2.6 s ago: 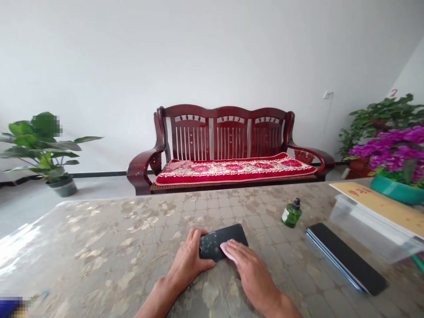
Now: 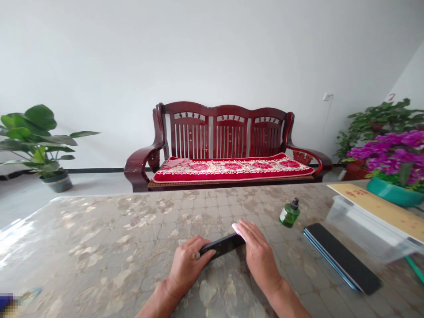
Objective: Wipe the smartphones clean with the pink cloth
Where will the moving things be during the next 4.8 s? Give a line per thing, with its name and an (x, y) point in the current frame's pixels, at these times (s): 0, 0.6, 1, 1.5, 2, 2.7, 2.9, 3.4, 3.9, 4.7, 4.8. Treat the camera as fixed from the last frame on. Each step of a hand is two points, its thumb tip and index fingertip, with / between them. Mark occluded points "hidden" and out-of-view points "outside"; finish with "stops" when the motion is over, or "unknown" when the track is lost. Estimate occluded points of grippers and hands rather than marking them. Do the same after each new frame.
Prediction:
black smartphone: (222, 246) (223, 245) (223, 244) (222, 243) (225, 243) (225, 242) (221, 236) (221, 238) stops
pink cloth: (238, 229) (245, 228) (246, 228) (249, 233) (249, 230) (248, 229) (251, 225) (223, 233) (236, 224) (223, 229) (209, 239)
left hand: (212, 249)/(212, 249) (213, 248)/(212, 249) (212, 247)/(211, 247) (208, 244)/(210, 236) (210, 242)/(215, 236) (209, 250)/(216, 243) (208, 245)/(212, 243) (212, 247)/(215, 249) (212, 248)/(217, 246) stops
right hand: (247, 237)/(234, 225) (252, 235)/(244, 222) (249, 233)/(245, 223) (248, 235)/(244, 225) (250, 229)/(246, 223) (250, 226)/(244, 223) (255, 226)/(250, 218) (231, 244)/(218, 233) (246, 230)/(234, 219) (231, 243)/(219, 229) (219, 254)/(206, 240)

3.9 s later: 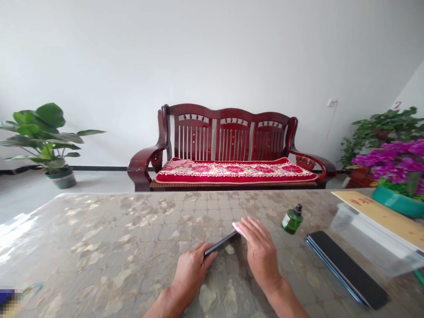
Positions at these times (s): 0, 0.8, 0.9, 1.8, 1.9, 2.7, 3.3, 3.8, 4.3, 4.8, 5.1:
black smartphone: (223, 242) (224, 241) (225, 242) (224, 241) (224, 241) (230, 247) (234, 260) (234, 260) (238, 263) stops
pink cloth: (238, 228) (225, 233) (211, 243) (244, 224) (244, 224) (251, 228) (243, 232) (239, 232) (241, 233) (236, 241) (237, 249)
left hand: (213, 252)/(218, 250) (214, 251)/(218, 250) (213, 253)/(218, 249) (213, 250)/(216, 253) (213, 250)/(216, 254) (205, 265)/(225, 247) (228, 291)/(234, 266) (227, 298)/(236, 272) (233, 300)/(238, 279) stops
right hand: (248, 234)/(237, 223) (233, 247)/(221, 232) (220, 258)/(208, 243) (250, 231)/(243, 217) (249, 231)/(244, 219) (253, 230)/(248, 223) (250, 238)/(237, 229) (248, 237)/(235, 228) (253, 239)/(241, 227) (243, 255)/(228, 244) (245, 266)/(227, 252)

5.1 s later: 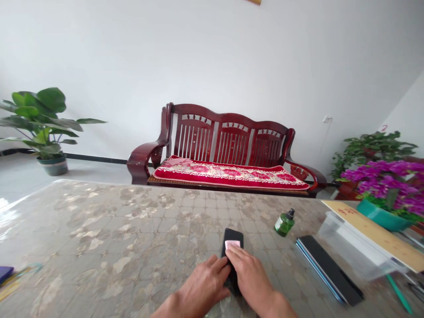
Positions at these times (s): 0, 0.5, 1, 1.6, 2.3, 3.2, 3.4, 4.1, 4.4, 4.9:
pink cloth: (232, 246) (236, 234) (236, 229) (234, 235) (226, 242) (227, 227) (228, 237) (236, 246) (234, 234) (232, 231)
left hand: (227, 293)/(231, 276) (228, 294)/(229, 278) (230, 291)/(229, 275) (229, 287)/(229, 273) (231, 289)/(231, 286) (232, 287)/(233, 284) stops
right hand: (239, 262)/(223, 248) (241, 248)/(227, 234) (238, 239)/(224, 228) (237, 247)/(224, 237) (231, 255)/(217, 244) (232, 237)/(219, 225) (235, 249)/(219, 238) (244, 260)/(227, 246) (239, 248)/(225, 236) (236, 241)/(221, 234)

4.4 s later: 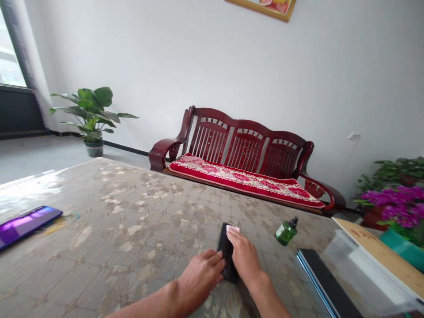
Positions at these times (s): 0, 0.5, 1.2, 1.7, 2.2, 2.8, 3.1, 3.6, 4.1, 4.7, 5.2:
black smartphone: (228, 251) (227, 250) (227, 250) (227, 251) (226, 252) (217, 242) (213, 248) (217, 254) stops
pink cloth: (233, 230) (231, 226) (228, 246) (229, 248) (228, 252) (241, 242) (239, 242) (223, 247) (222, 241) stops
right hand: (236, 243)/(223, 230) (234, 236)/(221, 227) (235, 259)/(221, 248) (235, 259)/(221, 253) (235, 261)/(220, 257) (248, 247)/(239, 237) (247, 246)/(240, 237) (229, 261)/(216, 247) (228, 257)/(215, 240) (228, 251)/(216, 237) (226, 256)/(214, 239)

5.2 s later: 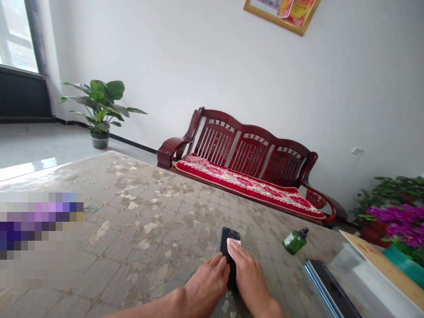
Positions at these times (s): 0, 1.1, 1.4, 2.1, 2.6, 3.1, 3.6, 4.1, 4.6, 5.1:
pink cloth: (233, 244) (228, 239) (226, 233) (228, 229) (228, 234) (227, 241) (227, 242) (230, 239) (227, 239) (226, 239)
left hand: (225, 285)/(228, 271) (224, 281)/(228, 270) (224, 282)/(227, 269) (223, 280)/(228, 266) (223, 281)/(228, 267) (225, 285)/(230, 267) (223, 286)/(228, 270) (218, 277)/(223, 265) (222, 274)/(229, 241) (230, 270)/(229, 262)
right hand: (239, 261)/(226, 243) (232, 252)/(220, 236) (231, 246)/(219, 233) (232, 242)/(221, 228) (232, 248)/(220, 233) (232, 255)/(219, 240) (232, 256)/(218, 240) (234, 254)/(224, 235) (229, 247)/(222, 236) (229, 245)/(222, 235)

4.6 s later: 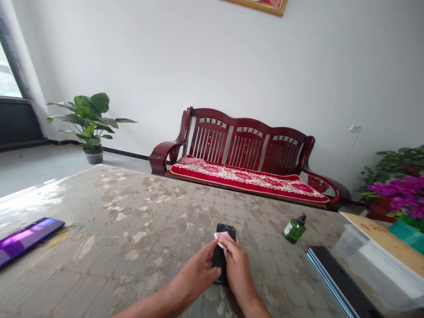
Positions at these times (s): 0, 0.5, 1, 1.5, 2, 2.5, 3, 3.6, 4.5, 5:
black smartphone: (223, 254) (217, 254) (222, 245) (223, 244) stops
pink cloth: (221, 238) (218, 238) (249, 225) (217, 236) (222, 232) (227, 231) (231, 229) (230, 230) (234, 229) (240, 229)
left hand: (216, 275)/(223, 240) (223, 270)/(224, 261) (209, 247)/(215, 247) (211, 252)/(216, 253) stops
right hand: (224, 245)/(216, 236) (222, 244)/(214, 234) (255, 231)/(253, 221) (223, 253)/(213, 240) (229, 249)/(218, 235) (234, 245)/(223, 233) (240, 241)/(227, 230) (239, 243)/(226, 230) (243, 239)/(231, 228) (246, 234)/(238, 224)

